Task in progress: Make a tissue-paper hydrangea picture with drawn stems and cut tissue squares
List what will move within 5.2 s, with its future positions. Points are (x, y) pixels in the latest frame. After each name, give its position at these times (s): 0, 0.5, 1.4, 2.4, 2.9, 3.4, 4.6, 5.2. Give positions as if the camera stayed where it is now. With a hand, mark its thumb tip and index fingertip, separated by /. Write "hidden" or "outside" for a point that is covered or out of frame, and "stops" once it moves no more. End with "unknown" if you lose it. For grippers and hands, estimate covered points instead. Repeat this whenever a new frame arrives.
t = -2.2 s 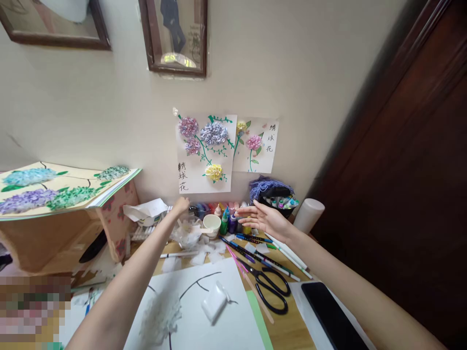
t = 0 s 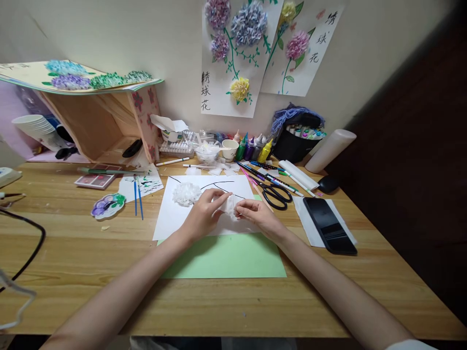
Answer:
white clay packet: (231, 205) (231, 206) (232, 207) (233, 203) (229, 208) (230, 217) (232, 212) (230, 212)
left hand: (217, 208)/(234, 194) (219, 208)/(236, 193) (220, 210)/(237, 195) (229, 210)/(229, 201) (225, 213)/(227, 216) (224, 217)/(224, 224) (234, 222)/(236, 202) (236, 219)/(228, 213)
right hand: (237, 208)/(235, 211) (237, 209)/(235, 211) (238, 208)/(236, 212) (237, 204)/(241, 208) (231, 211)/(231, 212) (231, 215)/(236, 218) (236, 209)/(241, 222) (232, 216)/(227, 206)

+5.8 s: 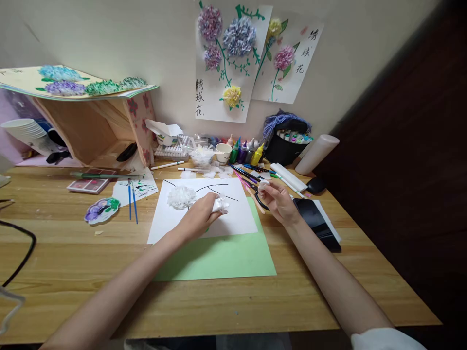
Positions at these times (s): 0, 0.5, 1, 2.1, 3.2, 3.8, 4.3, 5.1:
white clay packet: (220, 205) (231, 184) (231, 194) stops
lump of white clay: (263, 186) (246, 191) (241, 193) (231, 214) hidden (199, 231) stops
left hand: (225, 210)/(221, 204) (242, 190)/(243, 189) (242, 190)/(241, 196) (189, 201)/(195, 204) (182, 226)/(183, 231) stops
right hand: (262, 189)/(258, 188) (247, 193)/(249, 193) (242, 198)/(239, 183) (231, 207)/(217, 208) (194, 252)/(187, 220) (204, 247)/(194, 221) (211, 242)/(198, 225) (211, 243)/(200, 227)

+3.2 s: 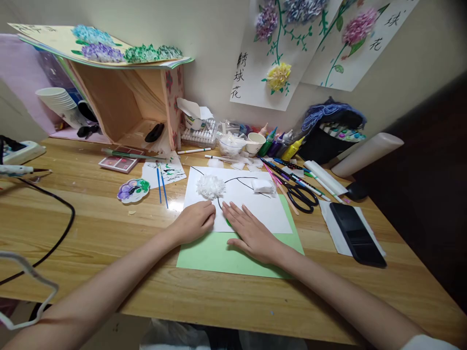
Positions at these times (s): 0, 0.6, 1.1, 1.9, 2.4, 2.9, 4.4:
right hand: (226, 244)/(220, 210) (238, 240)/(228, 213) (244, 236)/(231, 216) (244, 237)/(233, 219) (244, 238)/(233, 215) (240, 249)/(226, 227) (239, 239)/(227, 218)

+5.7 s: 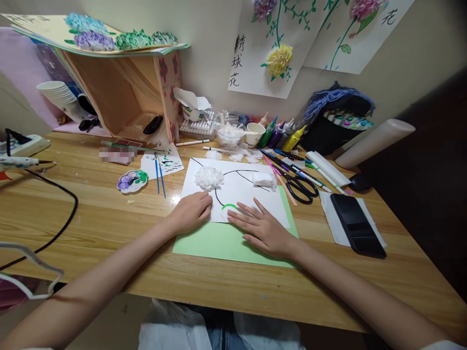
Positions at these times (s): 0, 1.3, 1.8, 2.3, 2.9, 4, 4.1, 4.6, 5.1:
white clay packet: (263, 180) (263, 180) (263, 180) (263, 180) (263, 180) (266, 173) (266, 172) (272, 173) (264, 173)
left hand: (211, 206)/(208, 211) (218, 228)/(231, 211) (219, 225)/(230, 208) (221, 230)/(233, 216) (230, 237)/(244, 211) (263, 177)/(266, 169) (263, 177)/(268, 170) (270, 180)/(274, 172) (261, 178)/(266, 169)
right hand: (242, 236)/(227, 218) (242, 237)/(229, 216) (241, 238)/(227, 219) (248, 224)/(235, 205) (249, 211)/(240, 192) (271, 176)/(268, 170) (269, 178)/(268, 171) (280, 174)/(277, 171) (298, 167)/(294, 164)

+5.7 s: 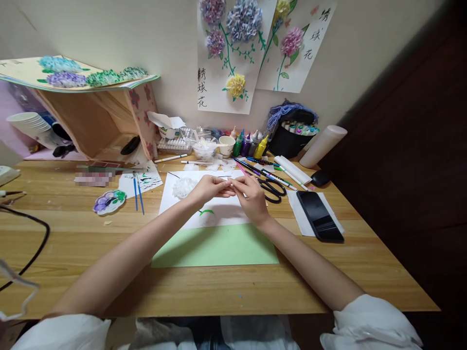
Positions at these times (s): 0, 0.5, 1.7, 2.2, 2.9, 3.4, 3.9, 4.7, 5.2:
small piece of white clay: (231, 183) (210, 221) hidden hidden hidden hidden hidden hidden hidden
left hand: (237, 180)/(235, 189) (190, 194)/(196, 204) (193, 204)/(188, 217) stops
right hand: (234, 185)/(224, 180) (212, 221)/(211, 222) (218, 230)/(208, 222) (218, 233)/(207, 220) (215, 230)/(203, 213) (204, 228)/(200, 202) (201, 227)/(200, 197) (198, 222)/(199, 194) (197, 218)/(199, 192)

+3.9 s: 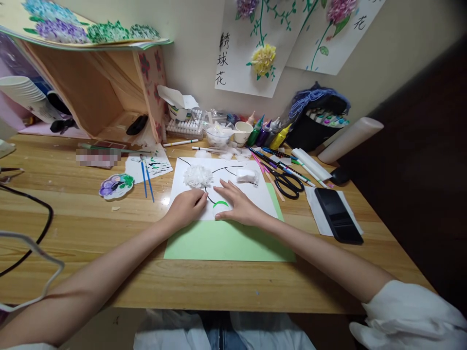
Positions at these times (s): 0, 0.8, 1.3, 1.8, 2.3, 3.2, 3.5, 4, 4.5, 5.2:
left hand: (208, 195)/(202, 207) (208, 195)/(203, 207) (207, 195)/(203, 207) (208, 195)/(202, 207) (208, 195)/(202, 207) (208, 195)/(202, 207) (213, 203)/(214, 204) (223, 233)/(237, 213) (246, 178)/(250, 166) (247, 175)/(250, 174)
right hand: (215, 219)/(213, 187) (211, 214)/(212, 184) (210, 209)/(211, 182) (214, 204)/(213, 182) (217, 216)/(215, 185) (226, 219)/(219, 186) (232, 208)/(224, 192) (254, 196)/(245, 190) (257, 177)/(255, 174) (254, 175)/(251, 172)

